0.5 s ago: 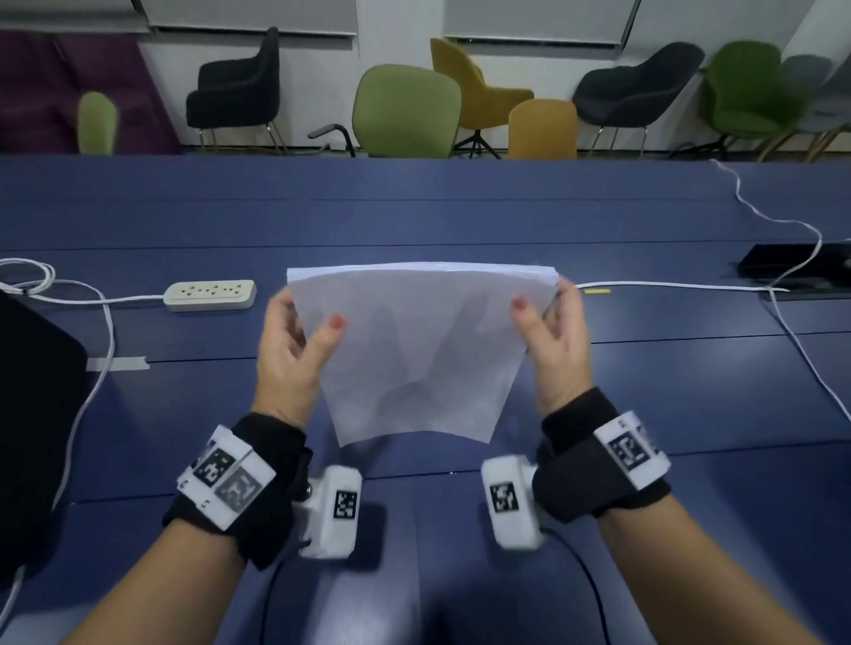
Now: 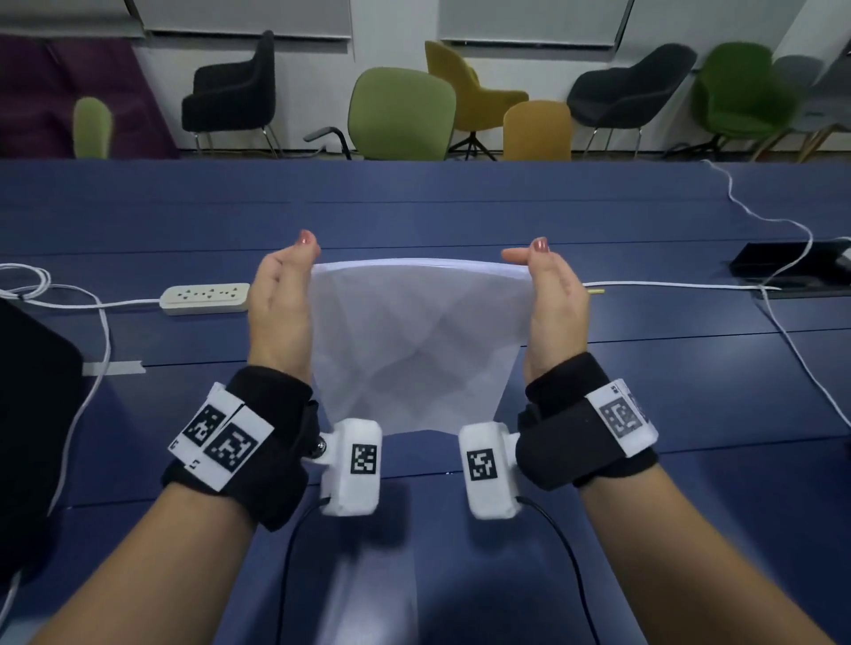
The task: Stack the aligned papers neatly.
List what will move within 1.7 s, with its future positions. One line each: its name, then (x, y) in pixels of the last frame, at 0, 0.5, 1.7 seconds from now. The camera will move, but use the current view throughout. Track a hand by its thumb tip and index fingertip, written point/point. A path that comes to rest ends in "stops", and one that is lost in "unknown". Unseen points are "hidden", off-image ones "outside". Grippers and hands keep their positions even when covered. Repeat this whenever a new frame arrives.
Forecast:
stack of white papers: (419, 344) (418, 333) (410, 470)
left hand: (308, 234)/(321, 241) (330, 368)/(330, 330) (325, 493)/(325, 487)
right hand: (532, 241)/(506, 252) (484, 366)/(481, 346) (479, 484)/(486, 478)

